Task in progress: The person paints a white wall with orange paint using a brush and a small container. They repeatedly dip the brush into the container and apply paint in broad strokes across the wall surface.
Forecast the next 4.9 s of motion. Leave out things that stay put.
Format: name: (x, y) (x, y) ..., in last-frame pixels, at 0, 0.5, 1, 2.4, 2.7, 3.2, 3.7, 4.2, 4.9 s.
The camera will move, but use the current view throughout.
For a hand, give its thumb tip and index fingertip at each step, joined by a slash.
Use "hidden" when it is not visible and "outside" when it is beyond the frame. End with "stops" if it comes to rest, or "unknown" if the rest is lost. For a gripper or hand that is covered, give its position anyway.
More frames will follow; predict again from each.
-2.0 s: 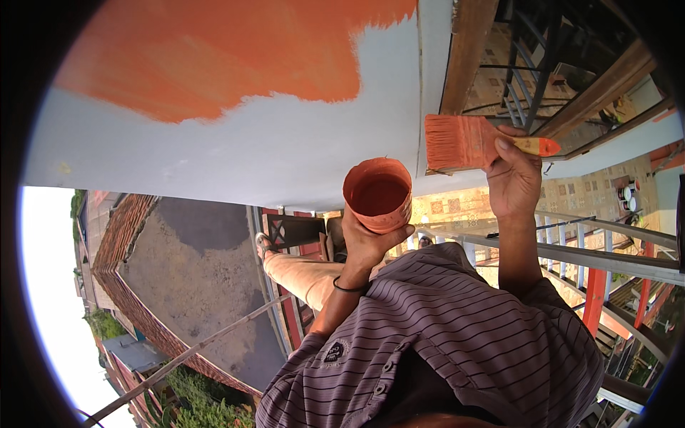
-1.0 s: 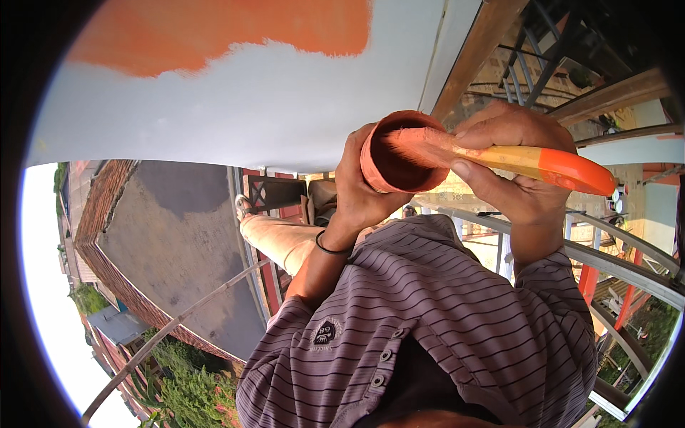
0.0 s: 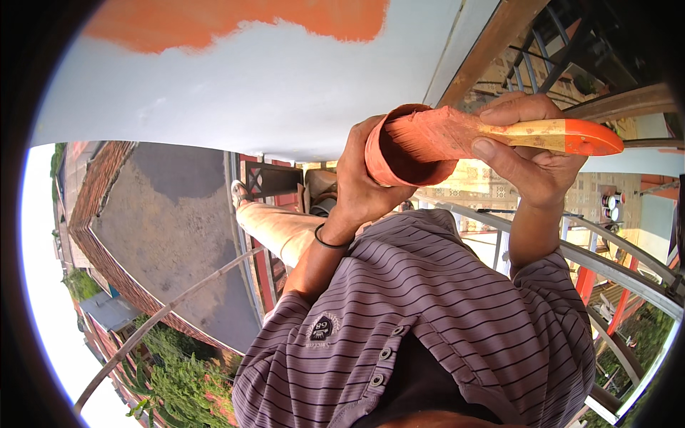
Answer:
paintbrush with orange-tipped wooden handle: (473, 134) (474, 137) (460, 130) (454, 86) (445, 83) (440, 79) (439, 77) (439, 75) (424, 75)
small orange paint container: (410, 147) (409, 151) (419, 150) (391, 138) (383, 137) (378, 135) (379, 132) (380, 130) (372, 130)
left hand: (424, 177)/(388, 117) (423, 181)/(389, 124) (425, 189)/(398, 133) (407, 178)/(367, 127) (402, 178)/(363, 126) (398, 174)/(359, 125) unknown
right hand: (477, 142)/(485, 119) (488, 142)/(498, 118) (474, 129)/(471, 109) (489, 64)/(460, 77) (486, 69)/(451, 79) (485, 65)/(447, 76) (479, 62)/(446, 70) (473, 59)/(443, 64) (457, 50)/(429, 71)

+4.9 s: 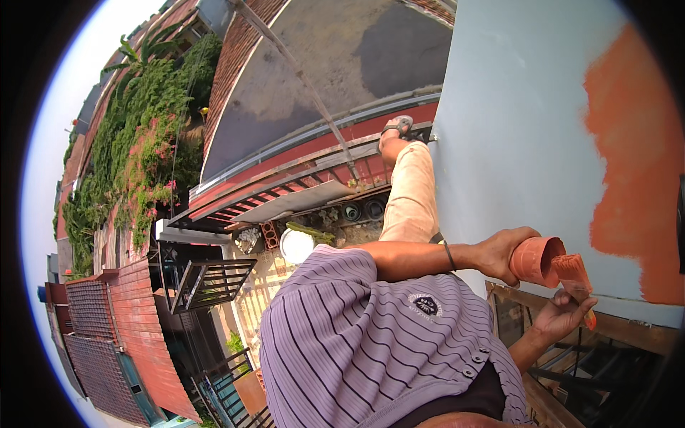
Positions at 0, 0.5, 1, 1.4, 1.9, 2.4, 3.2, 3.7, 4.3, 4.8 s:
paintbrush with orange-tipped wooden handle: (577, 286) (579, 280) (580, 278) (580, 273) (579, 274) (579, 275) (576, 277) (556, 295) (595, 320) (609, 290)
small orange paint container: (537, 261) (537, 257) (536, 256) (536, 254) (535, 253) (536, 254) (534, 255) (512, 251) (490, 251) (463, 239)
left hand: (513, 287)/(540, 244) (513, 285)/(539, 240) (513, 283)/(538, 239) (514, 281)/(538, 237) (513, 282)/(535, 238) (513, 283)/(536, 239) (511, 281)/(535, 238) (497, 284)/(520, 244) (474, 283)/(504, 246) (450, 271)/(475, 250)
right hand: (596, 302)/(580, 288) (600, 293)/(580, 283) (601, 290)/(581, 279) (602, 286)/(583, 276) (602, 284)/(582, 276) (602, 286)/(581, 275) (600, 289)/(582, 279) (570, 306)/(557, 302) (580, 314)/(596, 327) (593, 283)/(614, 304)

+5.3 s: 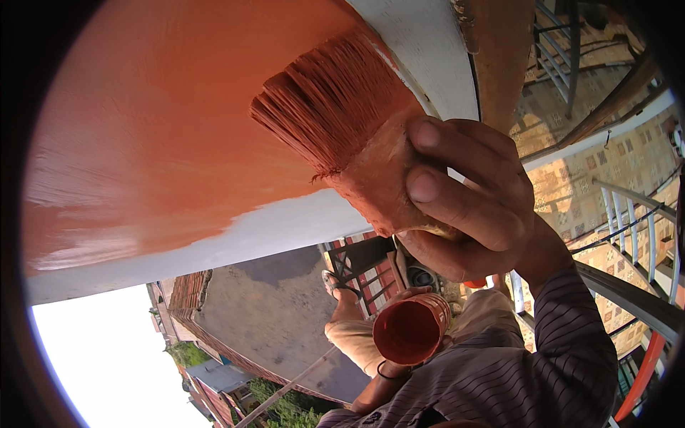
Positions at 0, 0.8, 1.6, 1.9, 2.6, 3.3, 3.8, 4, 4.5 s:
paintbrush with orange-tipped wooden handle: (391, 182) (406, 180) (416, 180) (436, 228) (423, 185) (437, 190) stops
left hand: (441, 335)/(421, 294) (449, 336)/(418, 287) (440, 325)/(413, 288) (448, 333)/(407, 282) (447, 331)/(404, 280) unknown
right hand: (406, 204)/(397, 220) (414, 210)/(402, 200) (423, 213)/(418, 208) (427, 246)/(453, 197) (413, 218)/(426, 171) (424, 234)/(440, 202) (425, 231)/(441, 198) stops

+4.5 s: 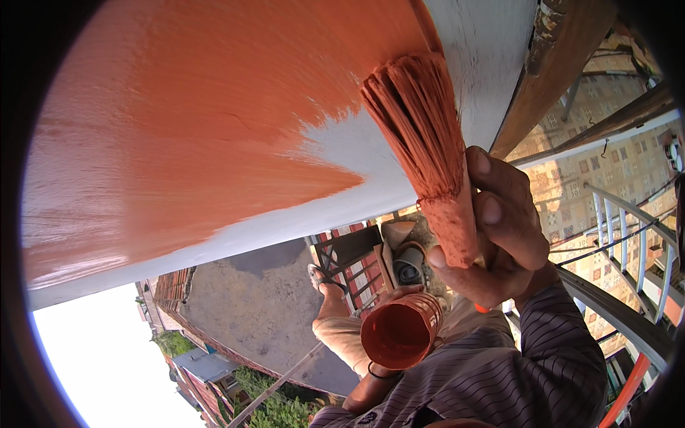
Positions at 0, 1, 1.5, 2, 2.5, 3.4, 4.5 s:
paintbrush with orange-tipped wooden handle: (452, 219) (453, 213) (458, 207) (460, 204) (459, 202) (454, 196) (489, 242)
left hand: (426, 322)/(405, 287) (439, 340)/(400, 290) (439, 342)/(404, 287) (437, 336)/(413, 289) (444, 344)/(409, 286) (449, 336)/(414, 282) (445, 334)/(416, 288)
right hand: (433, 252)/(470, 243) (435, 239)/(470, 231) (441, 239)/(479, 220) (447, 237)/(476, 218) (450, 237)/(474, 204) (451, 224)/(473, 187) (462, 254)/(498, 228)

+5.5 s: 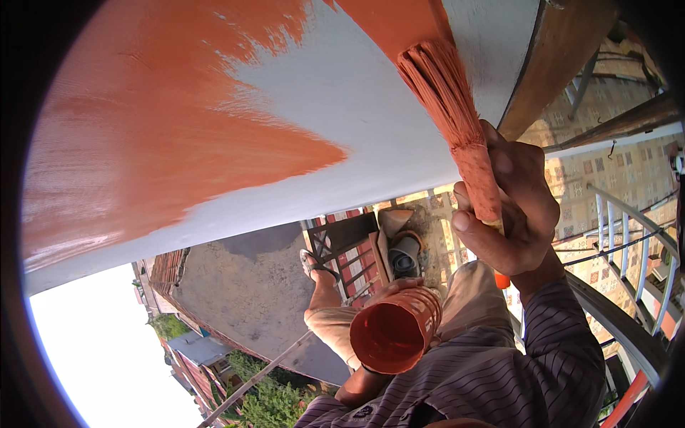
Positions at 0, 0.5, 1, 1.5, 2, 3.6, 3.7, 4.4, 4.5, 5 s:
paintbrush with orange-tipped wooden handle: (476, 174) (473, 170) (474, 168) (470, 168) (468, 170) (460, 182) (461, 183) (477, 189) stops
small orange paint container: (394, 332) (394, 331) (395, 331) (395, 333) (393, 335) (405, 340) (404, 340) (401, 346) (399, 345) (393, 346)
left hand: (431, 323)/(409, 278) (428, 319)/(411, 280) (426, 318)/(413, 280) (416, 314)/(408, 279) (404, 297)/(403, 283) (442, 346)/(425, 286) (442, 344)/(426, 286) (445, 353)/(420, 284) (437, 354)/(411, 282) (426, 345)/(413, 293)
right hand: (464, 211)/(483, 161) (465, 214)/(481, 151) (466, 215)/(476, 149) (464, 214)/(473, 157) (458, 208)/(455, 194) (464, 215)/(473, 175) (464, 216)/(471, 177) (467, 227)/(480, 170) (464, 227)/(478, 179) (458, 227)/(468, 222)

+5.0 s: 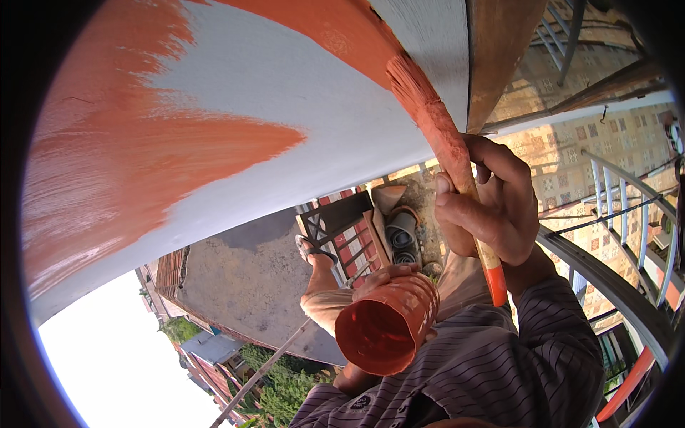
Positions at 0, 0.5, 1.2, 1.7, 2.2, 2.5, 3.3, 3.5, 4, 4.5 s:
paintbrush with orange-tipped wooden handle: (452, 153) (462, 168) (437, 150) (434, 150) (440, 154) (451, 166) (412, 196) (350, 209) (360, 122) (408, 140)
small orange paint container: (384, 325) (383, 329) (380, 330) (381, 330) (380, 331) (382, 333) (356, 335) (353, 339) (355, 338) (354, 321)
left hand: (416, 322)/(401, 269) (423, 332)/(391, 262) (419, 337)/(399, 272) (428, 339)/(398, 267) (431, 345)/(388, 271) (426, 342)/(395, 266) (414, 352)/(377, 286) (409, 355)/(368, 296) (410, 356)/(362, 304) (405, 336)/(351, 302)
right hand: (433, 197)/(437, 190) (444, 215)/(455, 185) (425, 198)/(427, 175) (416, 202)/(421, 190) (427, 189)/(427, 195) (439, 191)/(442, 198) (410, 229)/(415, 241) (380, 235)/(387, 261) (379, 160)/(388, 161) (434, 152)/(422, 162)

